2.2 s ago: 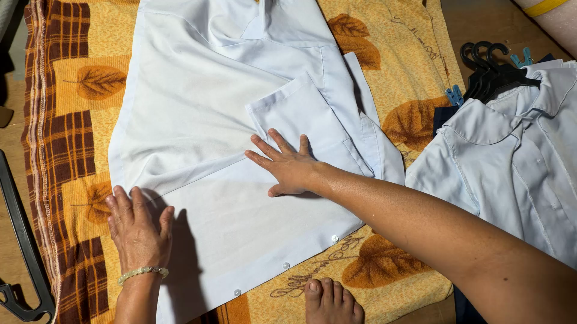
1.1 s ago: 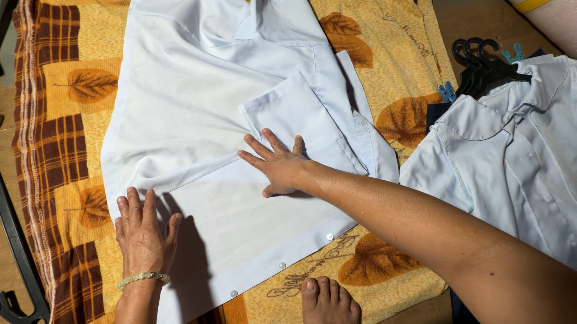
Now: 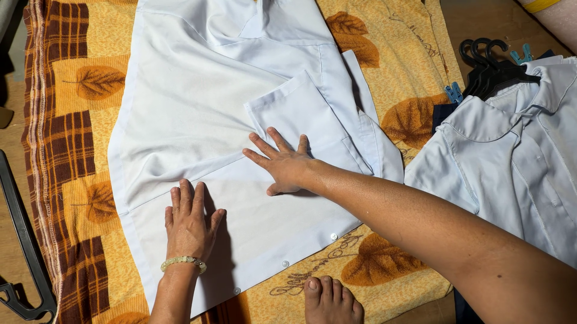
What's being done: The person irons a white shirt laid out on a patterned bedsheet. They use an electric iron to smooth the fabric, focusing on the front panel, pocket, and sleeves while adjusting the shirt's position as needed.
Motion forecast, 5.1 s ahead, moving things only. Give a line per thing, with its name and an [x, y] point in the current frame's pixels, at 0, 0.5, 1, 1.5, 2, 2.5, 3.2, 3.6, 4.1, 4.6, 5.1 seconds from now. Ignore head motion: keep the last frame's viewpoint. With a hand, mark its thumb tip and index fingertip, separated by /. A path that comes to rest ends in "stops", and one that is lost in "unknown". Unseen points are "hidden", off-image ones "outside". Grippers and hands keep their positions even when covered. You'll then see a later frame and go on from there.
white button-up shirt: [252, 133] [252, 133] [252, 133] [252, 133] [252, 133] [252, 133] [252, 133] [252, 133] [247, 134] [242, 133] [228, 136]
left hand: [223, 210]/[199, 184] [222, 210]/[199, 183] [222, 210]/[199, 184] [220, 208]/[199, 184] [220, 207]/[199, 186] [220, 207]/[199, 187] [221, 208]/[200, 187] [221, 207]/[199, 185] [176, 213]/[137, 196] [142, 193]/[113, 185] [146, 190]/[111, 180]

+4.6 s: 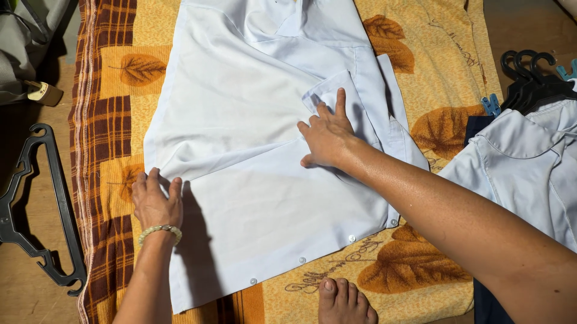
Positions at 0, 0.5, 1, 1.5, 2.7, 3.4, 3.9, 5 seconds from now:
white button-up shirt: [279, 129] [268, 132] [262, 121] [240, 109] [245, 127] [272, 137] [283, 155] [271, 166]
black plastic hanger: [38, 212] [38, 212] [38, 212] [38, 212] [38, 212] [38, 212] [38, 212] [14, 235]
left hand: [180, 180]/[154, 170] [184, 177]/[153, 165] [181, 186]/[144, 174] [182, 190]/[140, 180] [163, 185]/[141, 171] [195, 209]/[160, 185] [216, 257]/[190, 231] [82, 271]/[71, 251]
right hand: [304, 168]/[302, 125] [263, 95]/[273, 82] [226, 50]/[230, 28] outside [328, 105]/[337, 102] [394, 124]/[394, 121] [406, 164]/[424, 141] [282, 190]/[268, 162]

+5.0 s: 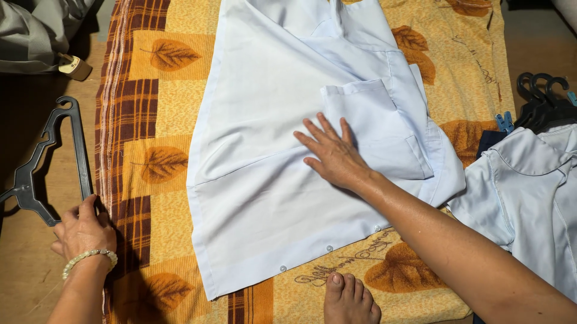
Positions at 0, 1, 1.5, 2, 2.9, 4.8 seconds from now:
white button-up shirt: [307, 135] [307, 135] [304, 143] [308, 148] [306, 137] [312, 141]
black plastic hanger: [52, 171] [8, 194] stops
left hand: [104, 219]/[96, 199] [234, 248]/[219, 211] [230, 244]/[219, 218] [227, 239]/[216, 223] [202, 238]/[192, 226] [165, 293]/[155, 286]
right hand: [305, 161]/[295, 133] [317, 176]/[311, 141] [293, 131]/[287, 109] [283, 103]/[286, 105] [231, 118]/[231, 105] [208, 253]/[169, 219]

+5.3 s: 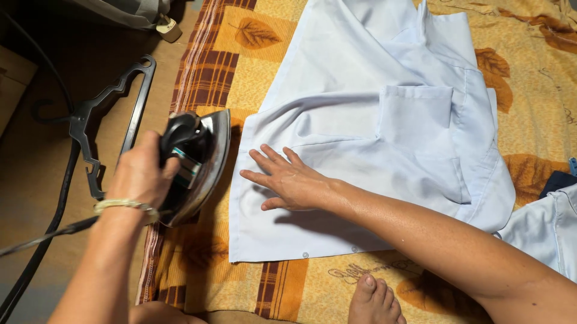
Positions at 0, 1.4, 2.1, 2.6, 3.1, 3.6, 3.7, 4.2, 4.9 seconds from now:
black and chrome electric iron: [191, 167] [195, 190] [194, 144] [196, 183] [198, 168] [193, 173] [181, 168] [172, 191] [173, 148]
left hand: [175, 163]/[157, 154] [189, 176]/[171, 183] [188, 126]/[173, 125] [187, 170]/[171, 175] [192, 153]/[174, 154] [184, 157]/[168, 156] [173, 146]/[158, 147] [150, 163]/[147, 179] [149, 121]/[151, 143]
right hand: [263, 211]/[243, 173] [291, 200]/[266, 169] [295, 202]/[268, 168] [296, 201]/[268, 167] [297, 201]/[268, 168] stops

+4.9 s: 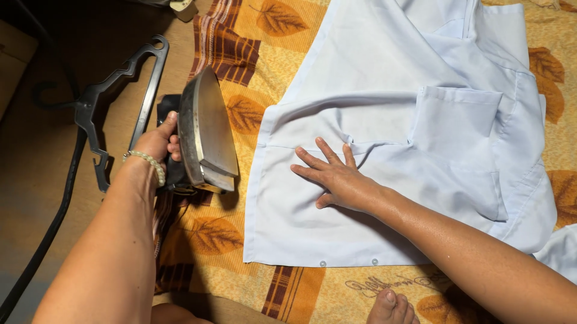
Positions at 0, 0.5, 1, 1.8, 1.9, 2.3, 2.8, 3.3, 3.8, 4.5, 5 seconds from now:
black and chrome electric iron: [197, 140] [173, 204] [175, 159] [185, 172] [190, 167] [149, 174] [126, 192] [191, 194] [116, 150] [202, 200] [36, 193]
orange leaf-patterned bedsheet: [388, 155] [388, 155] [388, 155] [388, 155] [388, 155] [388, 155] [371, 152] [375, 153] [374, 153] [389, 153] [382, 154]
left hand: [174, 111]/[175, 134] [160, 168]/[155, 190] [173, 144]/[157, 144] [186, 151]/[178, 158] [184, 151]/[171, 153] [137, 152]/[111, 154] [111, 173]/[94, 184] [187, 193]/[176, 198] [94, 152]/[82, 158] [184, 182]/[181, 182] [9, 179]/outside
right hand: [320, 208]/[289, 167] [320, 210]/[291, 168] [318, 207]/[293, 168] [290, 227]/[261, 188] [284, 235]/[256, 197] [219, 225]/[208, 213] [216, 216]/[206, 201] [212, 155]/[221, 117] [208, 190]/[214, 156] [209, 184]/[214, 160] [166, 254]/[169, 216]

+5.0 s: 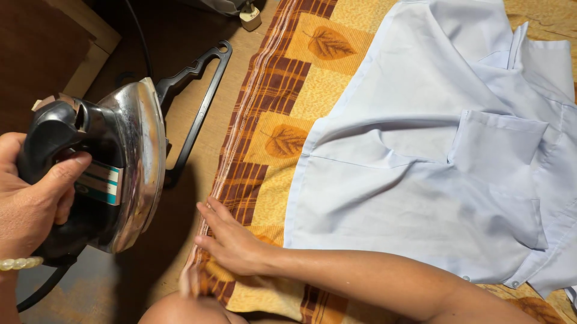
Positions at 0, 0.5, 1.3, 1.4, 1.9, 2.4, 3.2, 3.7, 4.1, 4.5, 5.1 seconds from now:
white button-up shirt: [442, 153] [442, 153] [434, 150] [433, 148] [427, 152] [424, 144] [430, 162] stops
black and chrome electric iron: [99, 171] [238, 190] [263, 197] [259, 186] [247, 201] [251, 195] [253, 189] [250, 193] [250, 192] [238, 190] [247, 196]
left hand: [81, 156]/[69, 160] [232, 182]/[222, 175] [253, 189]/[243, 174] [248, 179]/[236, 170] [238, 194]/[229, 182] [241, 192]/[232, 183] [248, 186]/[233, 180] [248, 185]/[233, 180] [245, 186]/[231, 181] [236, 180]/[220, 176] [243, 187]/[228, 179]
right hand: [198, 241]/[202, 206] [309, 281]/[306, 242] [449, 249]/[482, 215] [454, 252]/[488, 222] [478, 253]/[516, 237] [516, 232]/[530, 243] [324, 149]/[294, 137] [270, 156]/[265, 147] [278, 167]/[273, 150] [298, 162]/[292, 146] [315, 177]/[296, 146]

